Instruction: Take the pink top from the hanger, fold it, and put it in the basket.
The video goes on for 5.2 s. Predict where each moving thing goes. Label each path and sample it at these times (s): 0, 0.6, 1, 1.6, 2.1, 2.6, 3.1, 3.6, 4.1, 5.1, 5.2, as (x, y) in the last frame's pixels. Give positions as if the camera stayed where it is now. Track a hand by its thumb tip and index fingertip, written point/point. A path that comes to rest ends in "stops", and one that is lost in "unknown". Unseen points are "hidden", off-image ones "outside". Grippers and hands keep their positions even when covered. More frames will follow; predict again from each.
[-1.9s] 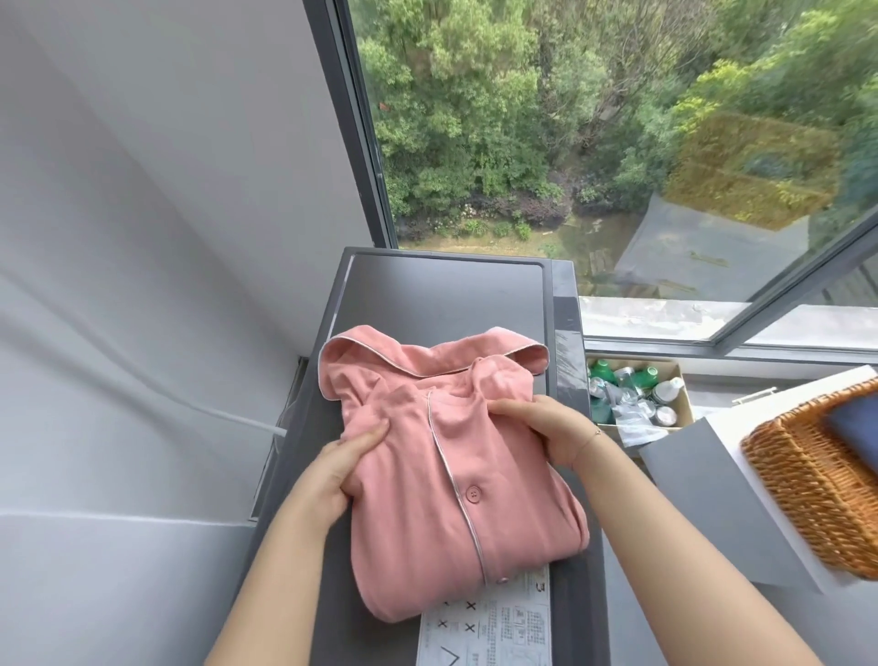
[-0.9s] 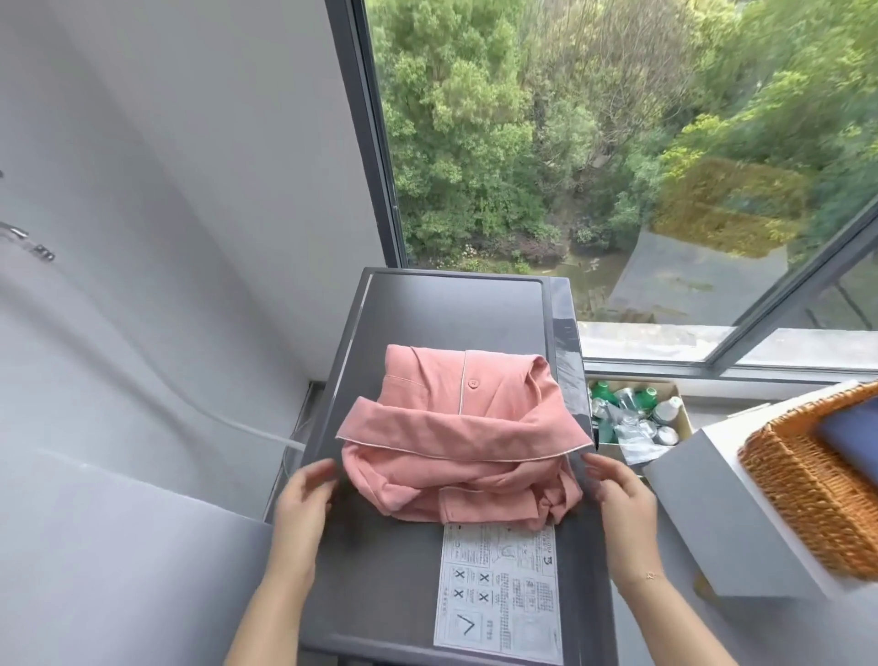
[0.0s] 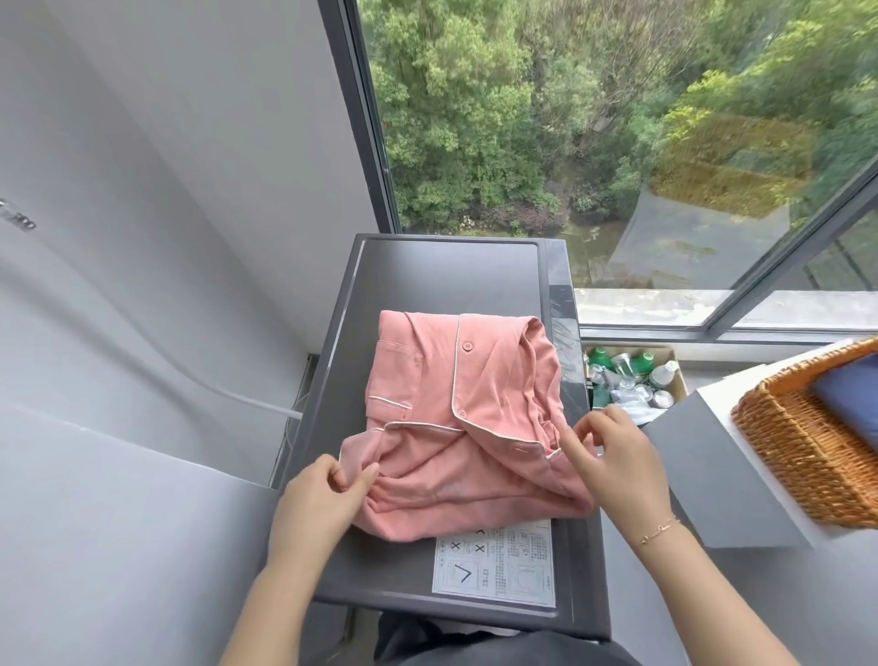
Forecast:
pink pajama top: (464, 426) (463, 413) (464, 402) (468, 404) (469, 403) (470, 403) (474, 399) (468, 403) (470, 388) (467, 400) (469, 400)
left hand: (375, 469)/(337, 496) (345, 428)/(354, 420) (363, 435)/(368, 415) (386, 432)/(379, 392) (374, 415)/(386, 422) (369, 423)/(399, 402) (393, 338)/(416, 334) (404, 441)/(382, 462) (381, 383)/(390, 360) (376, 356)/(384, 356) (387, 335)/(382, 349)
right hand: (558, 426)/(579, 451) (575, 413)/(583, 414) (578, 433)/(588, 429) (562, 429)/(581, 405) (557, 413)/(549, 412) (554, 438)/(530, 415) (561, 358)/(534, 351) (537, 432)/(546, 451) (564, 398)/(561, 385) (539, 377)/(526, 376) (557, 348)/(546, 350)

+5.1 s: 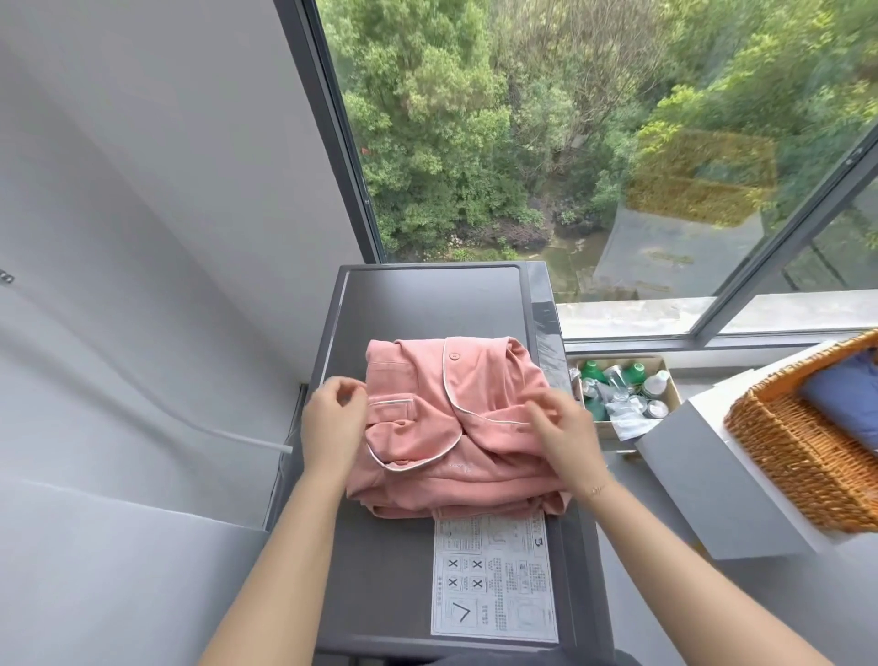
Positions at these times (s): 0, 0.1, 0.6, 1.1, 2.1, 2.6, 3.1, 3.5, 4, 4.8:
pink pajama top: (456, 428) (458, 428) (456, 420) (457, 419) (464, 409) (465, 404) (465, 410) (468, 428) (495, 477) (453, 472)
left hand: (362, 390)/(370, 390) (372, 368)/(368, 381) (372, 340)/(376, 343) (382, 345)/(384, 355) (402, 342)/(373, 338) (395, 380)/(381, 399) (400, 395)/(382, 411) (404, 404)/(404, 430) (463, 442)/(456, 449) (380, 489)/(396, 474)
right hand: (526, 402)/(513, 402) (542, 371)/(532, 374) (523, 339)/(519, 350) (501, 345)/(501, 355) (524, 333)/(530, 352) (541, 367)/(551, 395) (526, 403)/(535, 405) (502, 425)/(525, 444) (530, 457)/(531, 459) (541, 531)/(510, 479)

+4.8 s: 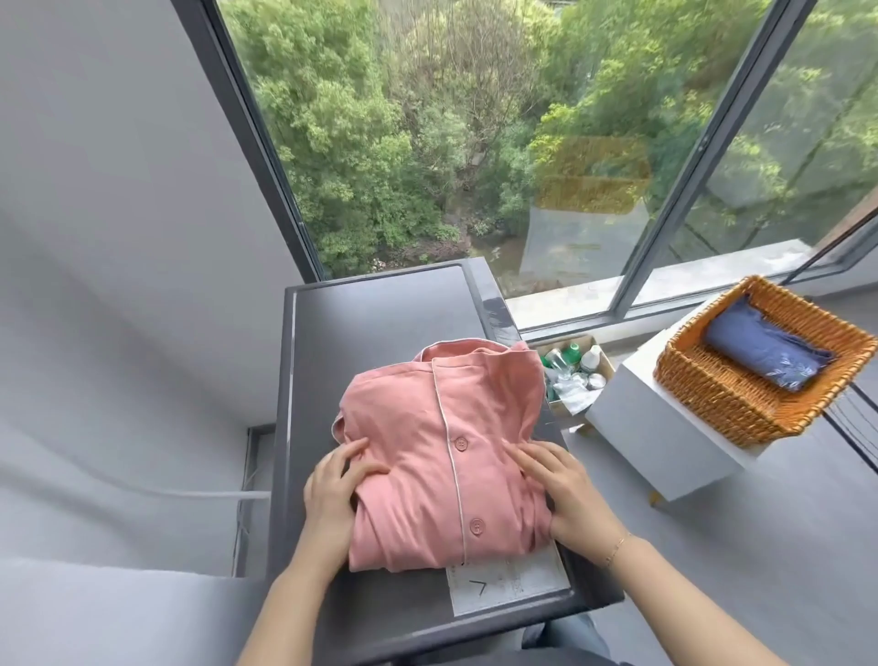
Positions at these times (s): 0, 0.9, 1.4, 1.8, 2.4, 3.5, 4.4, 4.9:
pink pajama top: (446, 457) (446, 440) (418, 401) (371, 353) (428, 422) (453, 433) (439, 448) (439, 448)
left hand: (378, 491)/(391, 473) (377, 441)/(332, 460) (383, 392)/(377, 398) (433, 417)/(434, 392) (530, 465)/(522, 427) (403, 430)/(410, 435) (404, 482)/(372, 454) (433, 568)/(433, 512)
right hand: (536, 491)/(500, 450) (532, 424)/(535, 394) (481, 372)/(460, 383) (441, 398)/(431, 389) (553, 411)/(519, 418) (509, 417)/(520, 385) (517, 401)/(519, 394) (516, 398)/(521, 389)

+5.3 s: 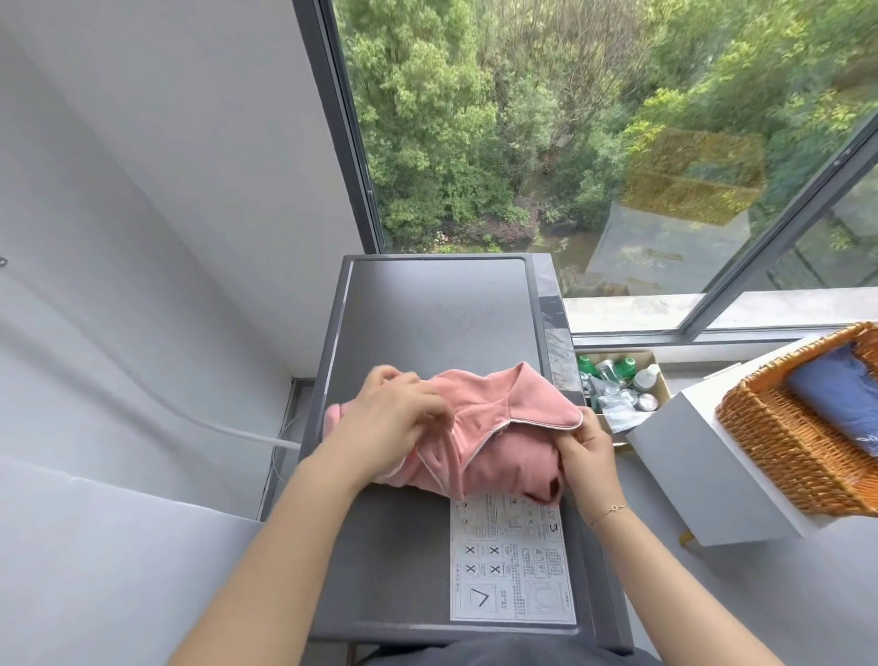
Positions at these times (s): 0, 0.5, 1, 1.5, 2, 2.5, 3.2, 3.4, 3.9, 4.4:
pink pajama top: (469, 434) (455, 423) (484, 418) (719, 445) outside outside outside outside outside outside
left hand: (439, 410)/(454, 425) (424, 396)/(365, 392) (448, 398)/(444, 387) (689, 406)/(665, 392) outside outside outside/(874, 359) outside (862, 360)/(843, 348) (861, 413)/(862, 371)
right hand: (546, 426)/(547, 420) (493, 441)/(548, 404) (528, 439)/(536, 432) (819, 451)/(772, 452) outside outside outside outside outside outside

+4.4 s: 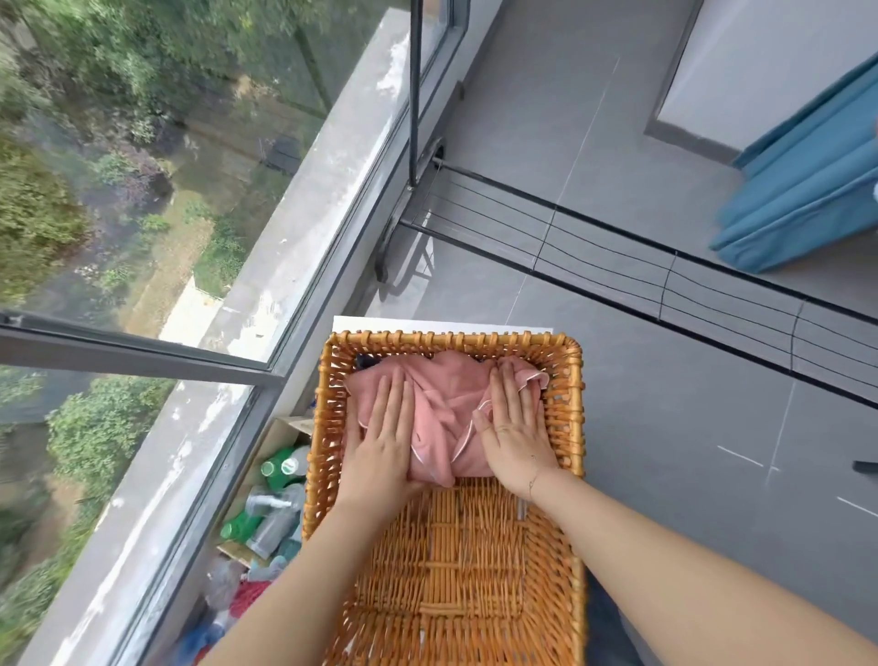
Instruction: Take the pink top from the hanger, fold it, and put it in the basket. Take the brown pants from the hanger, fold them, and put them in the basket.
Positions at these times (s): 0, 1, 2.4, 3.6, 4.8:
pink pajama top: (444, 412) (466, 424) hidden hidden hidden
left hand: (450, 482)/(402, 388) (527, 451)/(508, 417) unknown
right hand: (476, 407)/(498, 367) (606, 392)/(578, 377) unknown

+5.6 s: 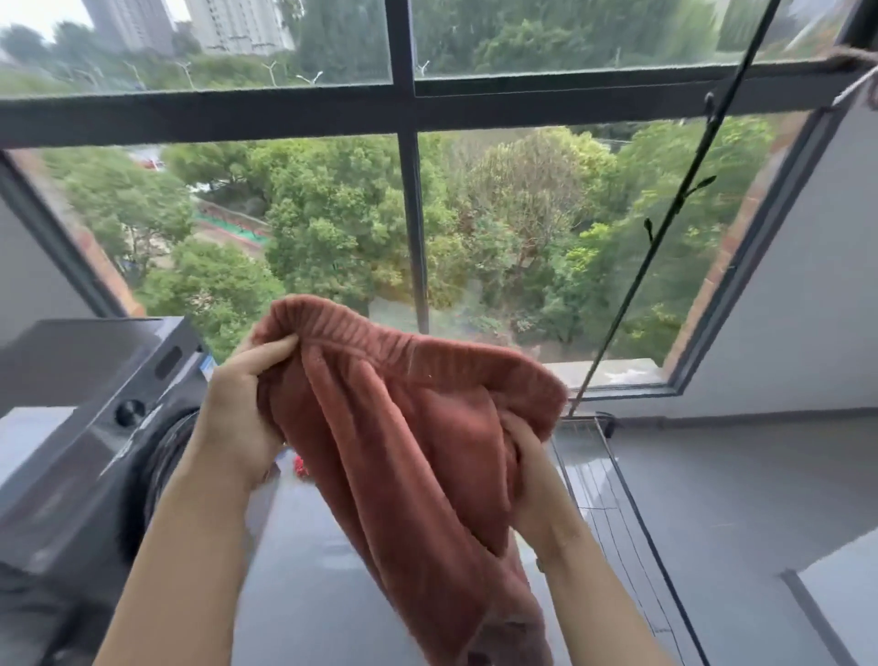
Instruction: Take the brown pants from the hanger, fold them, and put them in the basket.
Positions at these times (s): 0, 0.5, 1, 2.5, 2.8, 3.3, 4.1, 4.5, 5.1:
brown fleece pants: (418, 467) (217, 436) (102, 431) outside outside (10, 443) (36, 422) (10, 433) (4, 441)
left hand: (306, 339)/(314, 315) (90, 411)/(86, 392) outside outside outside outside outside outside outside
right hand: (485, 410)/(466, 408) (249, 331)/(250, 336) (122, 322)/(122, 322) outside outside outside outside/(25, 429) outside/(7, 435) outside

